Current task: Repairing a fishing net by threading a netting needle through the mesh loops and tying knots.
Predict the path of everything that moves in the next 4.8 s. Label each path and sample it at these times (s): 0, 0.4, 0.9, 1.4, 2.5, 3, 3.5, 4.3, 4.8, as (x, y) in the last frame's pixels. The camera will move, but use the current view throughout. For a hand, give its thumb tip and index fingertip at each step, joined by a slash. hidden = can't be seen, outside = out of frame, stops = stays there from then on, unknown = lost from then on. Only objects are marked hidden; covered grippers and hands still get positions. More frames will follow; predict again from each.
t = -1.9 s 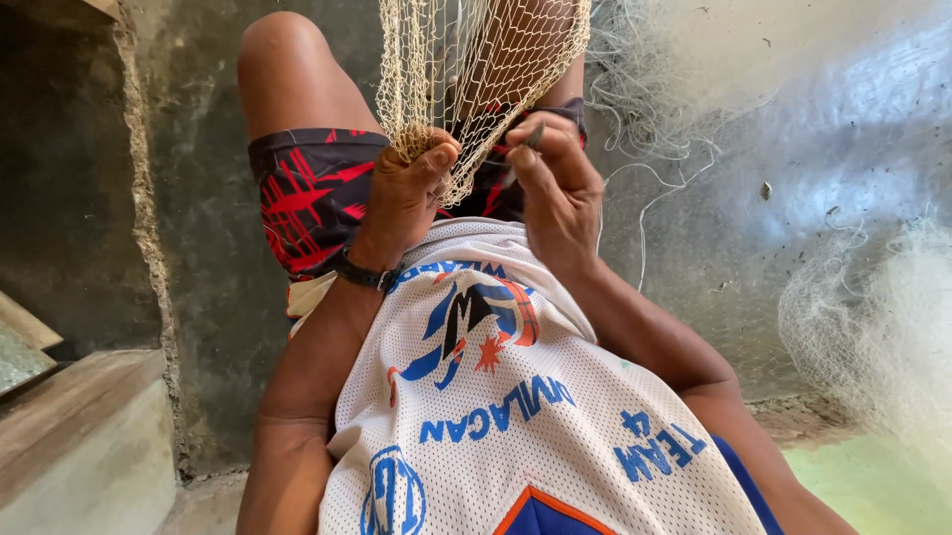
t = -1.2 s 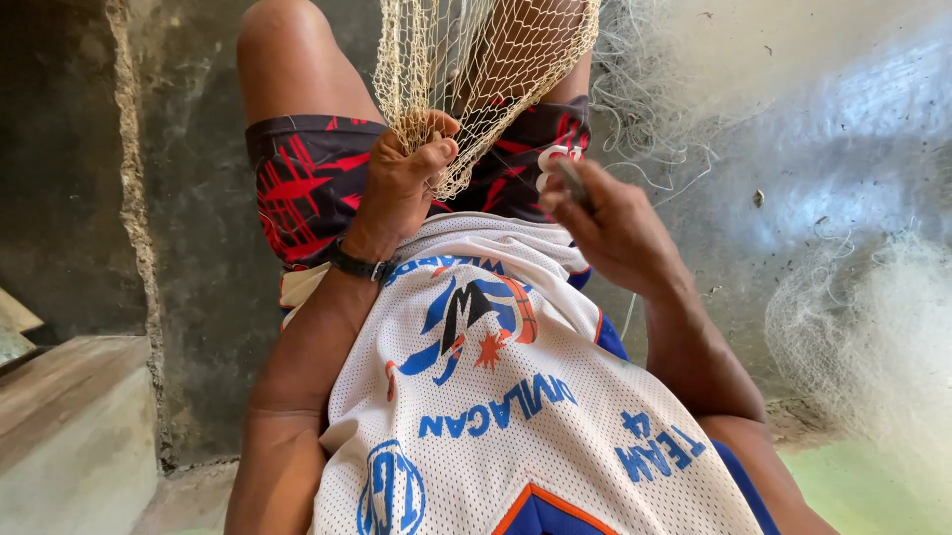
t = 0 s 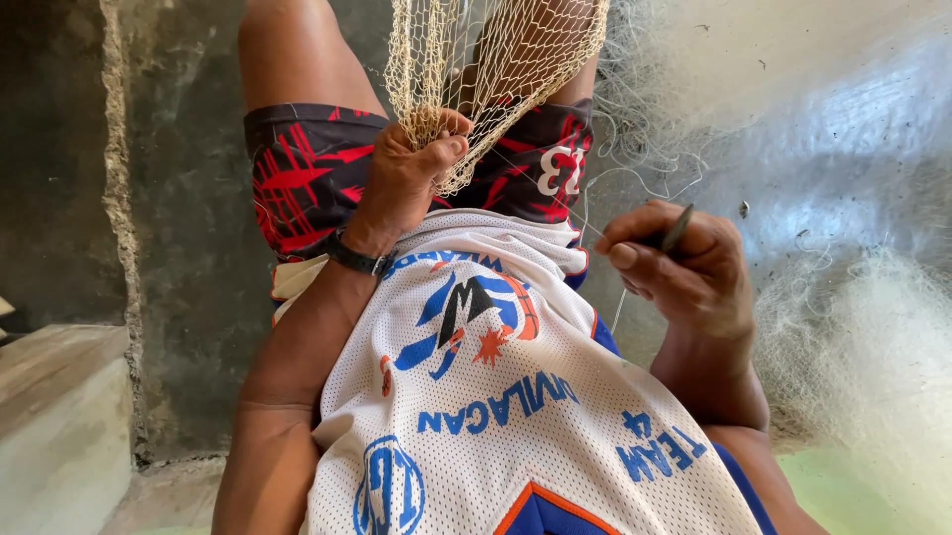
grey netting needle: (669, 241) (677, 221) (690, 189) (692, 177) (680, 207) (443, 353) (428, 351) (519, 144) (483, 158)
beige fishing net: (476, 67) (474, 68) (478, 73) (480, 77) (455, 75) (463, 65) (470, 68) (455, 65) (453, 67)
left hand: (464, 141)/(468, 128) (466, 153)/(472, 143) (469, 175)/(473, 165) (467, 177)/(473, 175) (428, 181)/(430, 177) (424, 174)/(431, 175) (431, 173)/(434, 169) (394, 141)/(416, 151) (400, 145)/(420, 152)
right hand: (615, 251)/(607, 248) (638, 227)/(620, 223) (669, 178)/(654, 173) (686, 153)/(672, 151) (688, 216)/(646, 200) (437, 377)/(380, 342) (422, 372)/(371, 341) (514, 157)/(510, 136) (487, 160)/(479, 150)

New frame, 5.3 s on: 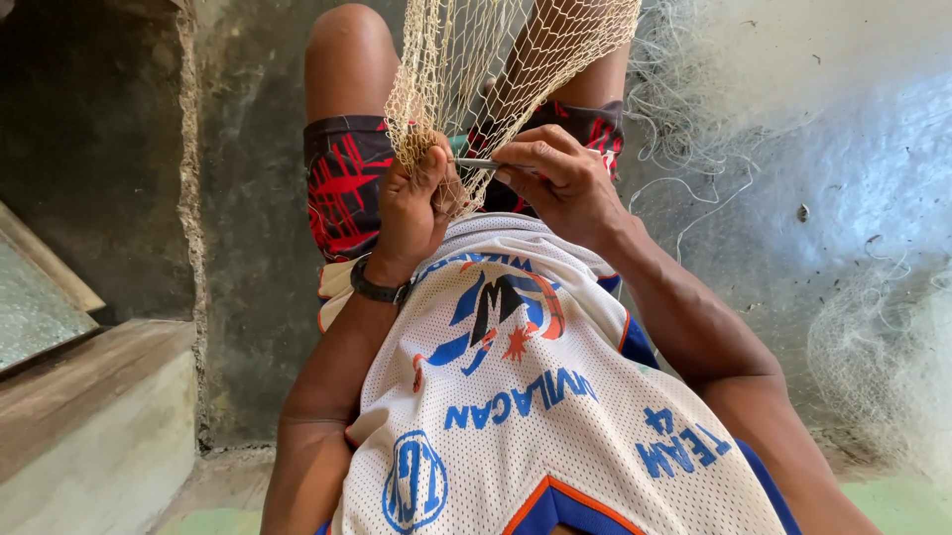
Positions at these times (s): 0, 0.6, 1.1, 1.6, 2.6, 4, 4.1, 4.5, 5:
grey netting needle: (503, 166) (474, 174) (497, 175) (517, 177) (478, 181) (681, 211) (620, 164) (554, 186) (598, 184)
left hand: (429, 155)/(448, 162) (446, 160)/(457, 169) (447, 153)/(466, 162) (450, 156)/(470, 164) (467, 160)/(477, 171) (462, 173)/(463, 189) (472, 165)/(471, 182) (470, 171)/(479, 175) (470, 177)/(483, 172)
right hand: (498, 170)/(493, 158) (463, 218)/(452, 216) (555, 267)/(537, 251) (526, 179)/(506, 166) (470, 191)/(456, 176) (692, 188)/(682, 179) (604, 172)/(594, 147) (518, 195)/(514, 193) (554, 190)/(543, 190)

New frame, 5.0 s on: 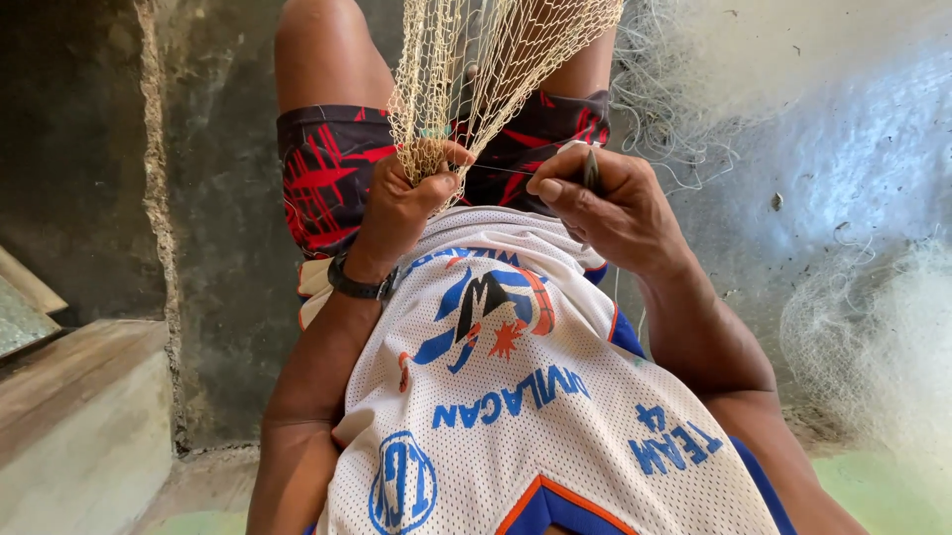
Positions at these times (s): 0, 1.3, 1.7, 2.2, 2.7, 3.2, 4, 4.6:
grey netting needle: (589, 178) (588, 164) (579, 176) (562, 172) (592, 198) (580, 187) (586, 168) (614, 134)
beige fishing net: (479, 77) (488, 69) (476, 72) (472, 69) (475, 67) (475, 64) (479, 39) (482, 50)
left hand: (456, 171)/(470, 166) (459, 176)/(470, 173) (425, 149)/(449, 153) (423, 153)/(447, 154) (456, 164)/(452, 153) (439, 157)/(441, 155) (421, 135)/(426, 132) (450, 152)/(445, 137)
right hand: (544, 185)/(533, 185) (565, 136)/(551, 132) (551, 145)/(537, 143) (523, 182)/(513, 177) (583, 205)/(541, 197) (557, 194)/(534, 182) (572, 191)/(548, 178) (599, 135)/(564, 103)

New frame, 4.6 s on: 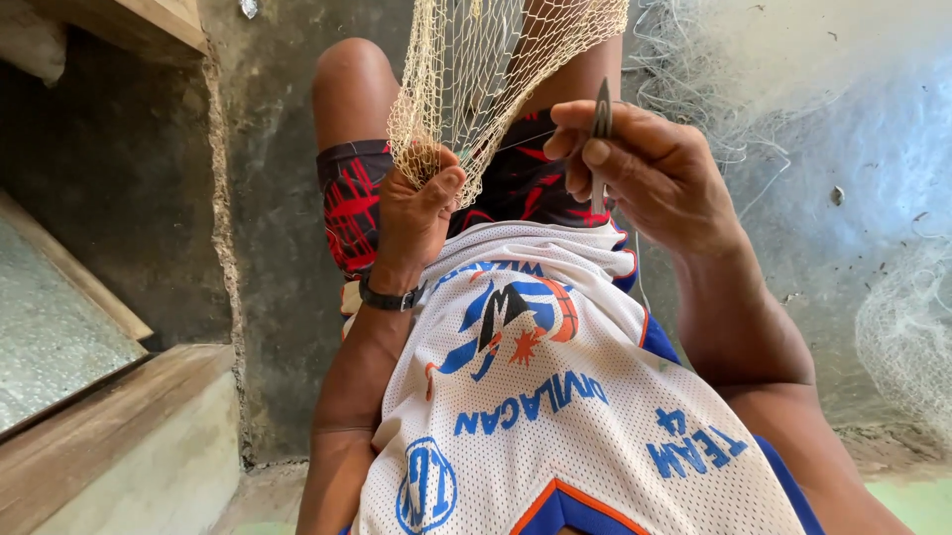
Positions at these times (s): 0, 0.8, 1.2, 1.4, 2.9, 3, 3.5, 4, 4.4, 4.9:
grey netting needle: (599, 146) (506, 158) (496, 162) (493, 160) (595, 233) (601, 235) (578, 95) (592, 93) (597, 100) (501, 265)
left hand: (460, 174)/(455, 161) (440, 166)/(446, 162) (444, 167)/(450, 163) (449, 169)/(453, 170) (445, 164)/(449, 167) (443, 167)/(448, 167) (442, 179)/(451, 168) (450, 188)/(457, 169) (452, 182)/(455, 175) (459, 182)/(464, 190)
right hand: (583, 148)/(550, 122) (499, 159)/(495, 149) (492, 163)/(490, 153) (486, 168)/(488, 147) (576, 241)/(545, 244) (585, 239)/(559, 248) (559, 36)/(536, 44) (569, 49)/(553, 50) (570, 58)/(562, 60) (475, 291)/(452, 285)

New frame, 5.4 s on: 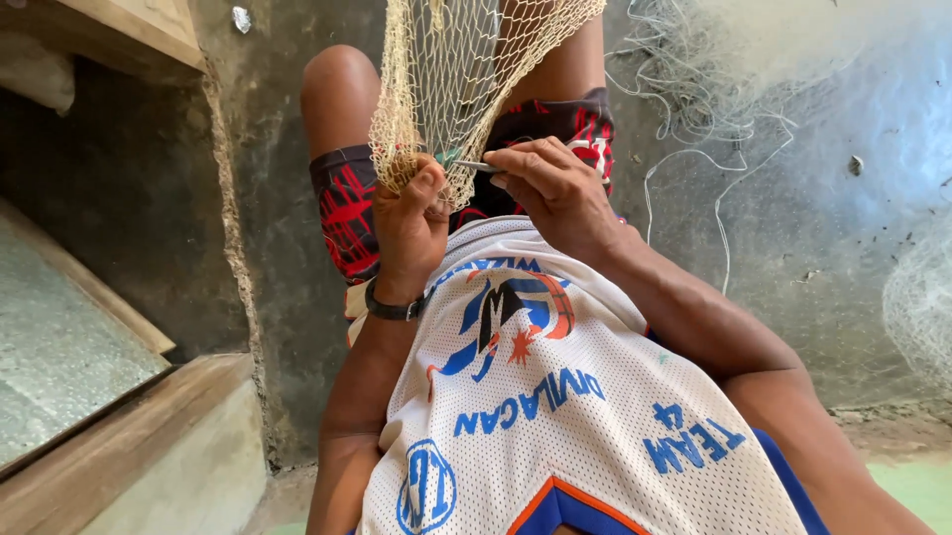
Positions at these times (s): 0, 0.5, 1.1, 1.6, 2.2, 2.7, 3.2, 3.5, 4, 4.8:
grey netting needle: (494, 169) (480, 169) (531, 183) hidden hidden hidden hidden (490, 214) (493, 196) (478, 178)
left hand: (434, 175)/(431, 178) (463, 178)/(463, 180) (483, 166)/(481, 171) (467, 174)/(467, 178) (438, 171)/(441, 187) (431, 153)/(434, 165) (404, 163)/(429, 162) (433, 186)/(444, 157) (440, 191)/(450, 162) (465, 196)/(467, 206)
right hand: (499, 174)/(486, 156) (482, 206)/(501, 135) (549, 203)/(547, 176) (546, 198)/(537, 198) (438, 311)/(441, 306) (436, 328)/(438, 332) (492, 302)/(455, 270) (493, 224)/(471, 195) (489, 205)/(482, 185) (464, 180)/(458, 156)

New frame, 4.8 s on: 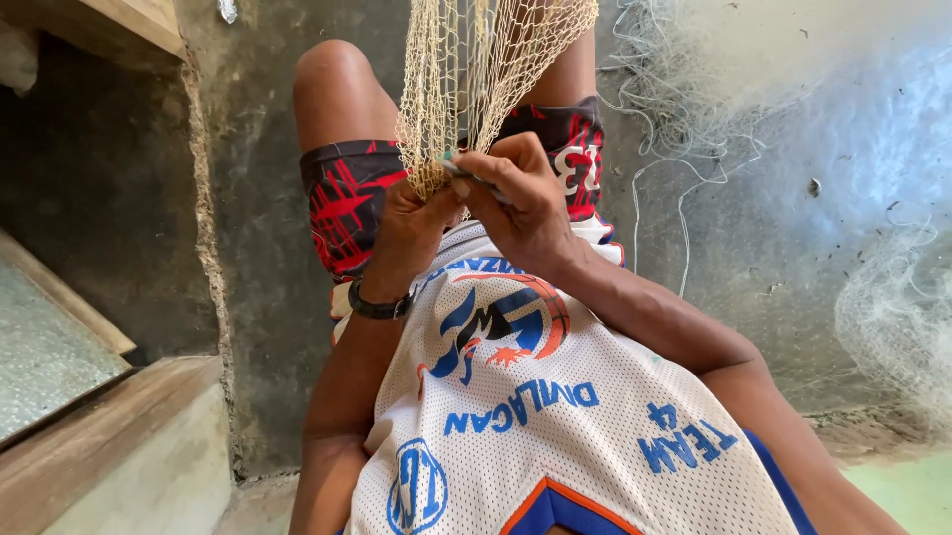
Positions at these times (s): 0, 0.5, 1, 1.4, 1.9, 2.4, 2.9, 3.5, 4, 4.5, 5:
grey netting needle: (479, 175) (564, 213) (499, 250) (533, 200) (846, 207) (659, 209) (542, 171) (515, 80) (486, 89) (484, 85) (470, 100)
beige fishing net: (476, 80) (471, 84) (469, 83) (465, 83) (455, 87) (444, 87) (437, 81) (425, 87) stops
left hand: (461, 196)/(463, 205) (470, 180)/(483, 164) (452, 188)/(469, 168) (450, 184)/(467, 166) (435, 182)/(453, 166) (438, 178)/(446, 166) (412, 167)/(431, 163) (419, 173)/(444, 176) (414, 175)/(436, 186) (426, 191)/(442, 193) (428, 188)/(444, 195)
right hand: (465, 177)/(460, 153) (612, 187)/(597, 172) (501, 211)/(501, 170) (579, 179)/(568, 165) (876, 194)/(842, 183) (621, 234)/(619, 240) (545, 185)/(509, 144) (488, 126)/(467, 125) (438, 132)/(451, 138) (440, 141)/(458, 131) (440, 167)/(452, 157)

